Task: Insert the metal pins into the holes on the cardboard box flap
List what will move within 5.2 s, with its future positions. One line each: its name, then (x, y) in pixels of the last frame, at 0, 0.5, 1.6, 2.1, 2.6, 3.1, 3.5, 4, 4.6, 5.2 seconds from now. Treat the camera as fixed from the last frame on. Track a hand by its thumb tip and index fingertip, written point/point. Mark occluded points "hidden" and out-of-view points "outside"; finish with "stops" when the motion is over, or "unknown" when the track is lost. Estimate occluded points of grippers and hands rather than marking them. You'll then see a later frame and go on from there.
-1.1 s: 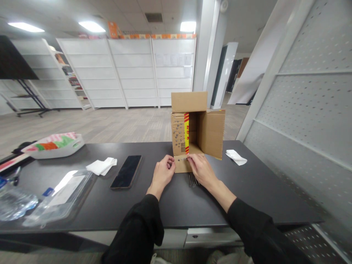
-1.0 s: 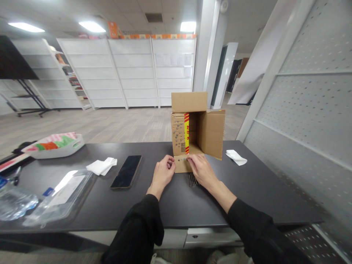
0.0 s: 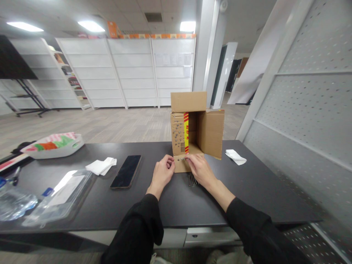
right hand: (187, 161)/(184, 160) (188, 160)/(184, 159) (187, 159)/(185, 160) (187, 160)/(185, 160) (188, 162)/(184, 160) (189, 173)/(186, 171) (189, 185)/(187, 179) (189, 186)/(186, 180) (190, 185)/(186, 180) (190, 178)/(187, 179)

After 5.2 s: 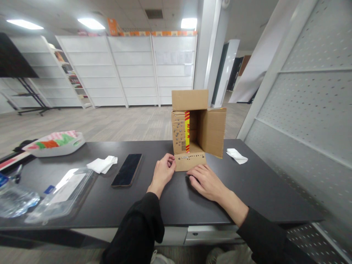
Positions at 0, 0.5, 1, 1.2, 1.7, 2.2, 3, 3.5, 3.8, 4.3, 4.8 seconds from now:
metal pin: hidden hidden (189, 167) (189, 167) (189, 168) (187, 159) (186, 158) stops
right hand: (190, 177)/(187, 177) (191, 171)/(189, 173) (191, 168)/(189, 169) (190, 169)/(189, 169) (190, 171)/(187, 170) (188, 162)/(185, 162) (187, 160)/(183, 159) (187, 160)/(184, 159) (188, 159)/(184, 159) stops

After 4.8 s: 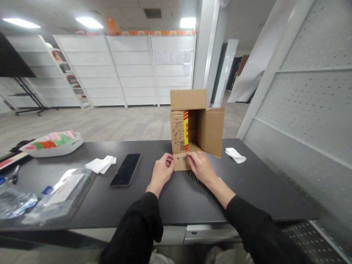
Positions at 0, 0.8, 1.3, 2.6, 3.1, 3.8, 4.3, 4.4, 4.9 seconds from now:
right hand: (188, 158)/(186, 157) (188, 157)/(185, 155) (187, 157)/(184, 156) (188, 157)/(186, 158) (189, 158)/(187, 159) (190, 165)/(188, 166) (190, 178)/(189, 175) (190, 179)/(189, 176) (189, 184)/(188, 177)

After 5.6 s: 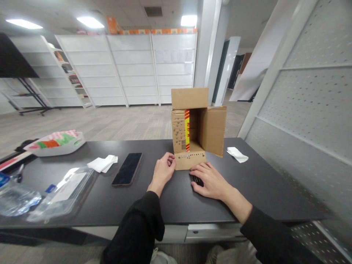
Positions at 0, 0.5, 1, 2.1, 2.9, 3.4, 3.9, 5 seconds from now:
metal pin: hidden hidden hidden (192, 166) (191, 168) (190, 158) stops
right hand: (193, 183)/(189, 177) (193, 182)/(190, 177) (192, 176)/(190, 177) (192, 167)/(191, 170) (192, 170)/(191, 171) (191, 160)/(189, 161) (190, 158)/(188, 159) (192, 157)/(189, 158)

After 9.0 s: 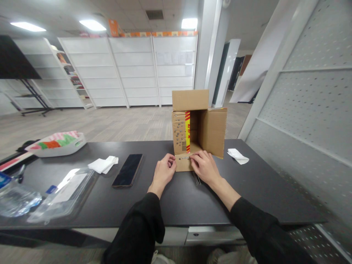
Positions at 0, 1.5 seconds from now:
right hand: (192, 160)/(190, 159) (195, 183)/(191, 177)

